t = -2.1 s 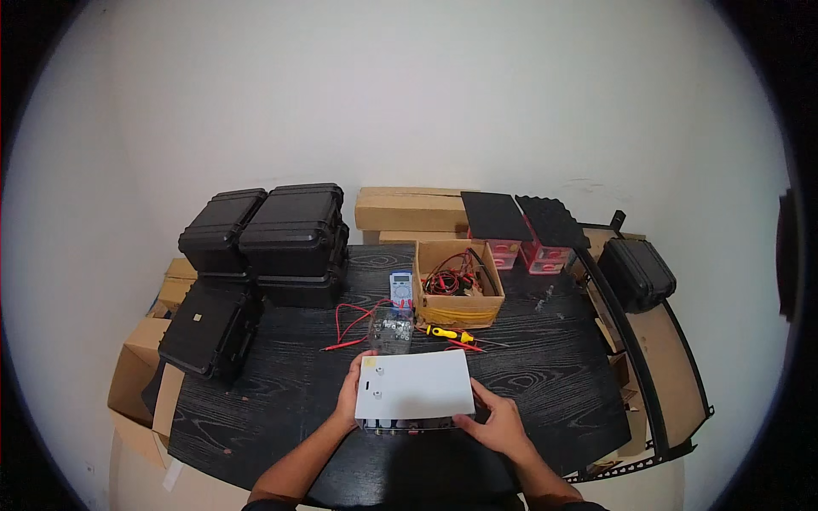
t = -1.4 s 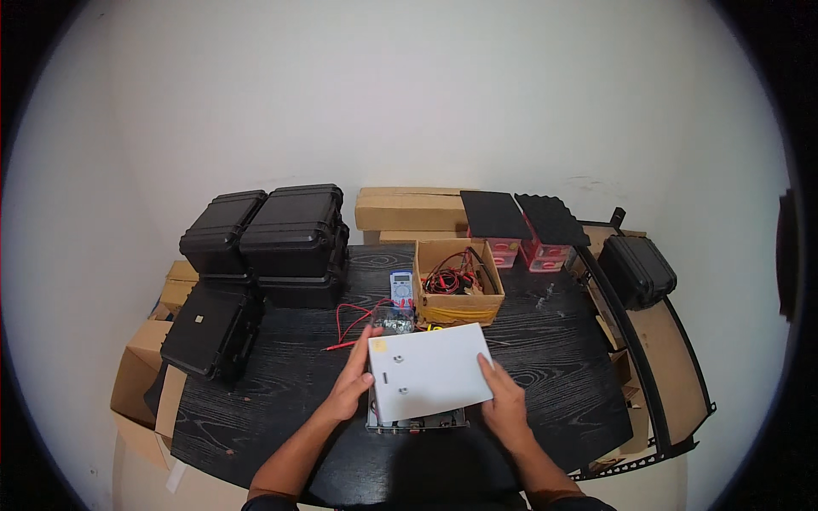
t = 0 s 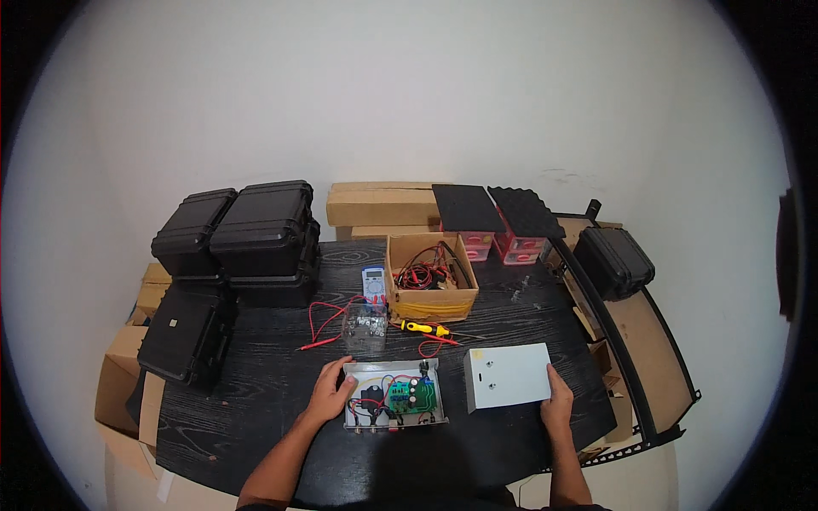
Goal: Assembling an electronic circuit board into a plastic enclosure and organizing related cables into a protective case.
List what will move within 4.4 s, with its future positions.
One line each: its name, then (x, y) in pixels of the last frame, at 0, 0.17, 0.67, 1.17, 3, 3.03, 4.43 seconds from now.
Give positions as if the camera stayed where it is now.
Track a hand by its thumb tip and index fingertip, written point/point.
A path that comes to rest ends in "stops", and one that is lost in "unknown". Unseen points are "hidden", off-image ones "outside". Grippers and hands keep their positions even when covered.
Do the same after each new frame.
white enclosure cover: (509, 376) (510, 376) (508, 378) (512, 376) (529, 278) stops
right hand: (551, 391)/(552, 364) (552, 393)/(557, 374) (521, 416)/(515, 420) (519, 396)/(514, 391) (559, 291)/(564, 288) stops

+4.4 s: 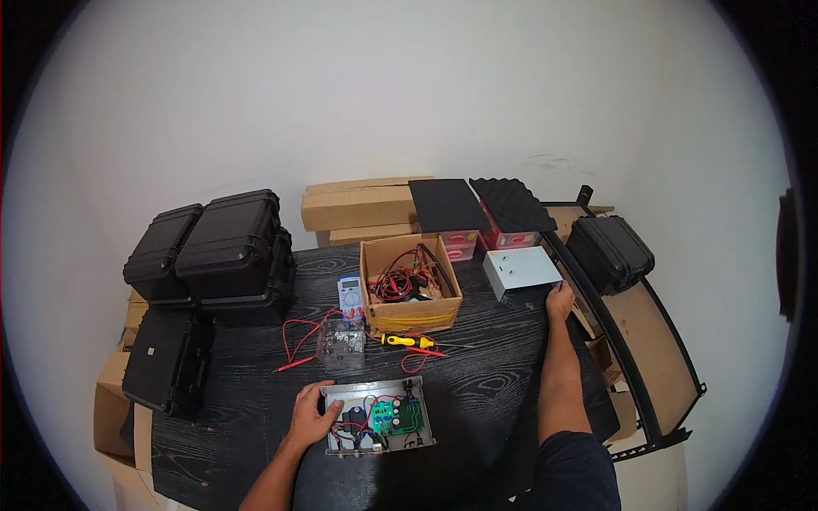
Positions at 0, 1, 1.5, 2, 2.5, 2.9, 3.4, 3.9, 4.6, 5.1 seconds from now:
cardboard box of cables: (409, 282) (409, 282) (409, 282) (409, 282) (409, 282) (409, 282) (401, 282) (399, 285) (399, 285) (390, 283)
right hand: (560, 283)/(564, 280) (559, 284)/(561, 279) (559, 283)/(560, 277) (557, 285)/(560, 280) (554, 286)/(563, 273) (471, 290)/(467, 276) (452, 287)/(445, 274) (449, 333)/(454, 312) (438, 332)/(448, 298) (430, 304)/(435, 289)

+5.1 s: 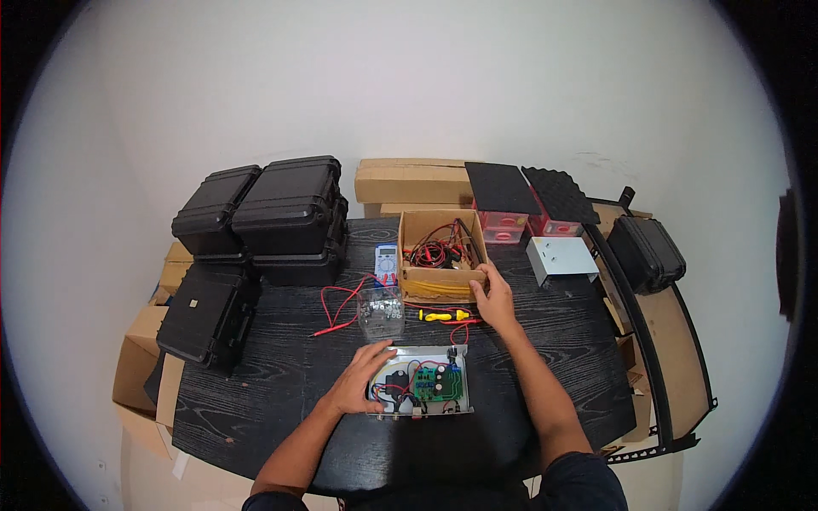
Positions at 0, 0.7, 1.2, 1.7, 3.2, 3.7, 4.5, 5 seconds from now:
yellow and black screwdriver: (446, 316) (446, 316) (446, 316) (448, 316) (422, 334) (418, 340) (408, 339) (423, 334)
left hand: (391, 413)/(395, 349) (384, 429)/(395, 353) (390, 427)/(395, 356) (388, 418)/(399, 360) (390, 418)/(399, 358) unknown
right hand: (477, 281)/(483, 267) (480, 287)/(486, 262) (463, 339)/(459, 322) (466, 316)/(461, 305) (411, 356)/(403, 337) (408, 361)/(400, 341) (406, 360)/(397, 333) (415, 352)/(408, 325)

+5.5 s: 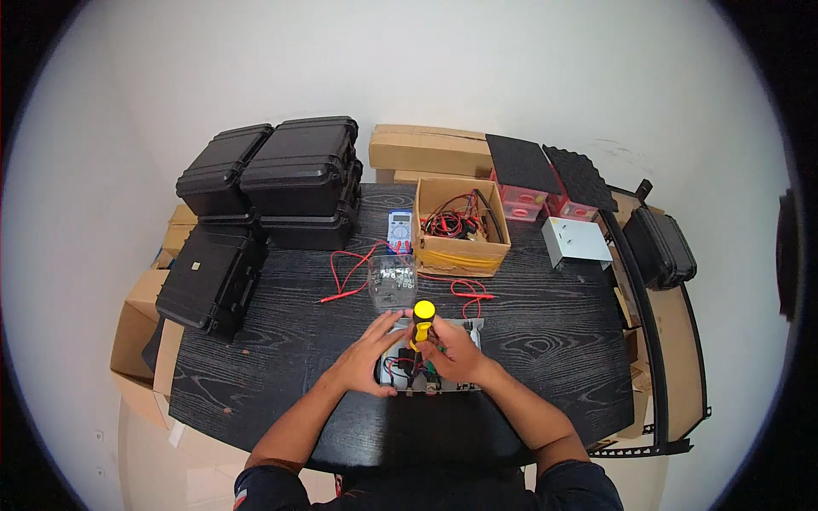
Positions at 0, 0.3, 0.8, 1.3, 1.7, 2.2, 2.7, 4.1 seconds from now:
enclosure base with green circuit board: (431, 358) (431, 358) (431, 358) (431, 358) (432, 358) (432, 357) (433, 356) (438, 325)
yellow and black screwdriver: (422, 323) (418, 330) (415, 332) (414, 331) (429, 321) (446, 284) (476, 288) (476, 288)
right hand: (416, 343)/(413, 330) (416, 347)/(412, 337) (414, 358)/(404, 330) (415, 354)/(405, 321) (427, 339)/(420, 315) (459, 287)/(454, 274) (429, 375)/(419, 312) (462, 374)/(447, 314)

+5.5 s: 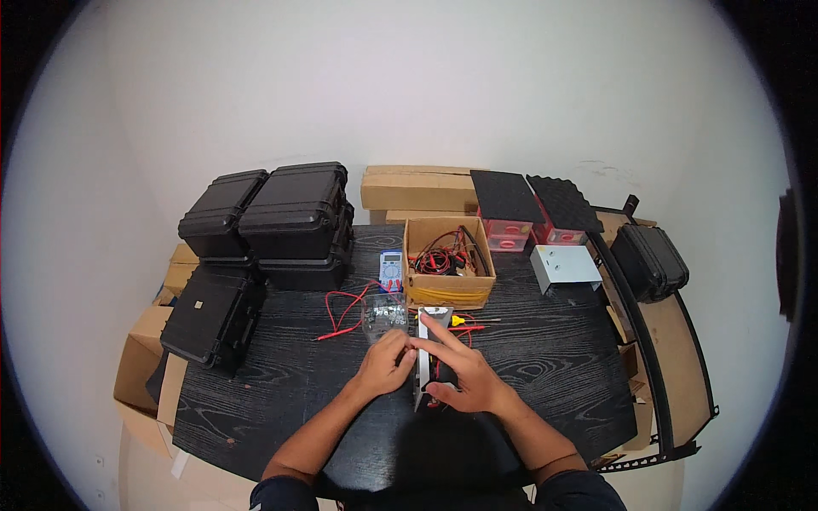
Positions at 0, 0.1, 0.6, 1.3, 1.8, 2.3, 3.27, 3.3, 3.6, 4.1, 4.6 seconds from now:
left hand: (412, 351)/(412, 344) (413, 347)/(412, 341) (414, 345)/(412, 341) (413, 345)/(412, 345) (387, 326)/(380, 320) (411, 375)/(412, 364) (409, 384)/(411, 372) stops

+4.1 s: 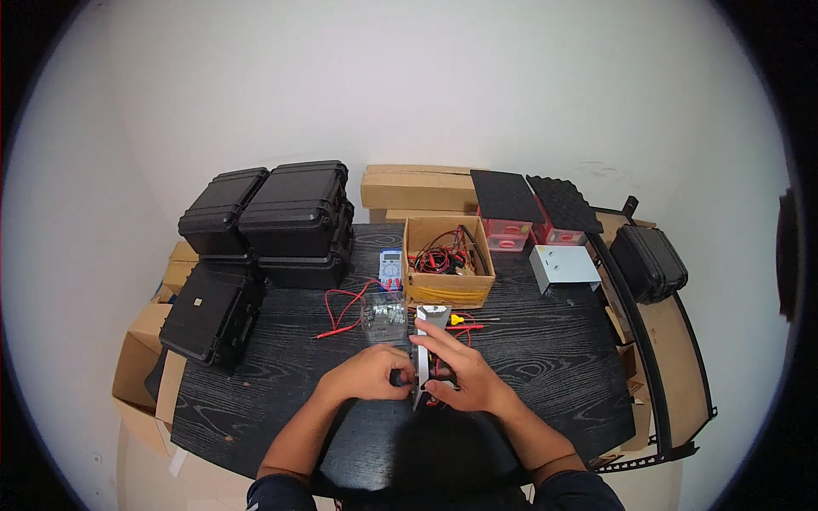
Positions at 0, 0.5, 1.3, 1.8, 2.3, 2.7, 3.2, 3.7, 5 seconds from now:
enclosure base with green circuit board: (431, 356) (431, 355) (430, 356) (429, 357) (432, 357) (431, 357) (431, 357) (431, 357) (395, 365)
left hand: (406, 390)/(407, 378) (407, 385)/(407, 374) (403, 389)/(402, 382) (404, 387)/(404, 381) (406, 384)/(404, 378) (408, 381)/(408, 375) (406, 383)/(405, 379) (399, 362)/(398, 360) (378, 329)/(381, 323)
right hand: (426, 385)/(416, 336) (425, 384)/(416, 336) (426, 383)/(416, 335) (425, 383)/(415, 336) (425, 385)/(415, 337) (425, 385)/(416, 336) (425, 384)/(416, 336) (426, 382)/(415, 336) (418, 405)/(409, 331)

